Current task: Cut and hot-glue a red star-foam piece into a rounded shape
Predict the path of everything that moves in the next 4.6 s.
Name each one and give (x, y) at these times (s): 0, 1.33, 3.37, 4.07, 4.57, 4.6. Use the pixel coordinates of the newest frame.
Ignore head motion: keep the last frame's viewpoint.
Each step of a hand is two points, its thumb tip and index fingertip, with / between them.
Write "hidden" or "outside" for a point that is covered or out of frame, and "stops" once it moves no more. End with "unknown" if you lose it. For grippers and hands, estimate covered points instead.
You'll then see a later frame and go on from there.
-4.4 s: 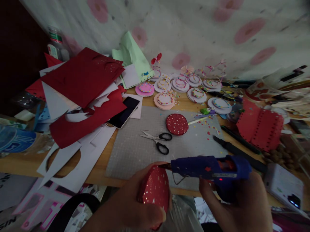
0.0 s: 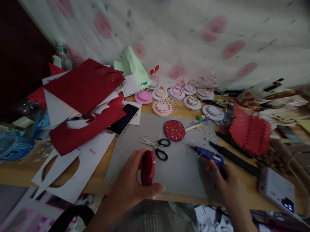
red star-foam disc: (148, 168) (165, 216) (159, 191) (156, 166) (164, 185) (165, 186)
left hand: (159, 182)/(150, 154) (159, 174)/(170, 212) unknown
right hand: (208, 161)/(214, 173) (189, 198)/(181, 196) (183, 194)/(178, 178) (183, 178)/(181, 166) (170, 212)/(173, 164) (170, 213)/(174, 165)

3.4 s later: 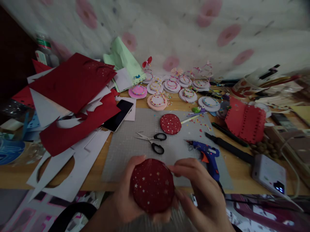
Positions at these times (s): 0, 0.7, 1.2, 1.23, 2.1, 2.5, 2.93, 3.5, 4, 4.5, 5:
red star-foam disc: (152, 186) (150, 161) (158, 179) (158, 179) (149, 170) (156, 182) (156, 192) (156, 170) (147, 176) (148, 174) (147, 183)
right hand: (177, 186)/(171, 172) (177, 171)/(175, 159) (165, 205)/(167, 158) (165, 205)/(168, 158) (170, 177)/(161, 162) (166, 175)/(163, 177) (163, 176)/(161, 184) (168, 175)/(160, 169) (168, 174)/(163, 167) (159, 180)/(157, 190) (161, 176)/(166, 187)

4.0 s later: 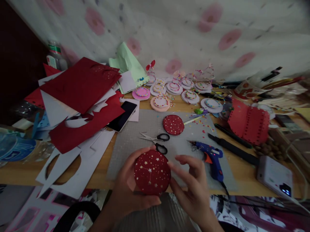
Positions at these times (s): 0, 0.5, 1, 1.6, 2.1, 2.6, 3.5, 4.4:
red star-foam disc: (152, 172) (153, 171) (152, 180) (153, 184) (154, 183) (153, 182) (155, 175) (162, 178)
left hand: (161, 202)/(149, 149) (163, 198)/(146, 152) (154, 174)/(155, 162) (156, 171)/(161, 166) (155, 167)/(159, 166) (155, 167)/(158, 165) (157, 170)/(157, 161) (167, 203)/(157, 156)
right hand: (173, 172)/(168, 164) (164, 177)/(161, 187) (165, 174)/(170, 185) (163, 172)/(162, 176) (164, 169)/(163, 172) (161, 169)/(163, 173) (165, 169)/(162, 167) (169, 163)/(167, 164)

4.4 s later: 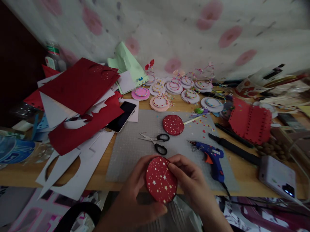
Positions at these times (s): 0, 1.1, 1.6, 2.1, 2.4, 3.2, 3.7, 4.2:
red star-foam disc: (161, 180) (148, 173) (158, 179) (163, 186) (163, 187) (160, 185) (159, 184) (158, 182)
blue hot glue gun: (211, 154) (213, 153) (210, 158) (214, 173) (212, 172) (209, 171) stops
left hand: (166, 207)/(156, 158) (149, 191)/(148, 154) (164, 209)/(152, 153) (173, 223)/(158, 158) (169, 223)/(155, 159) (161, 215)/(153, 158) (160, 214)/(153, 157) (159, 210)/(151, 157)
right hand: (168, 165)/(166, 166) (208, 157)/(219, 160) (195, 163)/(211, 159) (192, 170)/(208, 164) (191, 170)/(208, 163) (192, 171)/(204, 163) stops

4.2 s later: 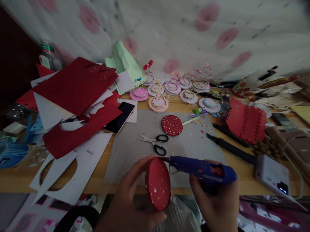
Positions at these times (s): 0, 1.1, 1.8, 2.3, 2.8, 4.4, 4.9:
red star-foam disc: (158, 184) (156, 183) (147, 177) (142, 153) (162, 127) (135, 121) (113, 138)
red star-foam disc: (171, 125) (171, 125) (171, 125) (171, 125) (171, 125) (141, 123) (121, 137)
blue hot glue gun: (206, 171) (207, 169) (210, 167) (201, 152) (215, 155) (217, 151) (218, 155)
left hand: (159, 213)/(151, 159) (160, 212)/(150, 158) (151, 197)/(148, 156) (147, 164)/(138, 140) (166, 135)/(166, 115) (143, 130)/(134, 107) (120, 143)/(107, 123)
right hand: (193, 173)/(203, 165) (189, 169)/(204, 163) (192, 168)/(206, 165) (194, 158)/(199, 158) (211, 157)/(218, 159) (216, 153)/(222, 156) (170, 154)/(165, 148)

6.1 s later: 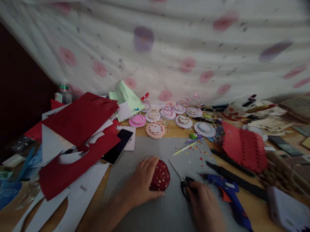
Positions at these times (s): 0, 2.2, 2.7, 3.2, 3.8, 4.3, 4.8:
red star-foam disc: (159, 175) (156, 180) (156, 180) (156, 180) hidden hidden hidden
red star-foam disc: (164, 180) (154, 187) (154, 187) (154, 187) hidden hidden hidden
black-handled scissors: (183, 180) (179, 188) (179, 188) hidden hidden hidden hidden
red star-foam sheet with cutouts: (80, 164) (83, 132) stops
water bottle with blue cap: (9, 192) outside outside outside outside stops
blue foam scrap: (27, 163) (27, 163) (27, 163) (27, 163) (26, 164) (20, 151) (22, 152)
left hand: (161, 195)/(160, 158) outside unknown
right hand: (188, 188)/(189, 186) (114, 159)/(106, 153) (120, 169)/(101, 160) (63, 179)/(56, 176) (27, 184)/(22, 177) (17, 172)/(22, 163) (23, 173)/(25, 164)

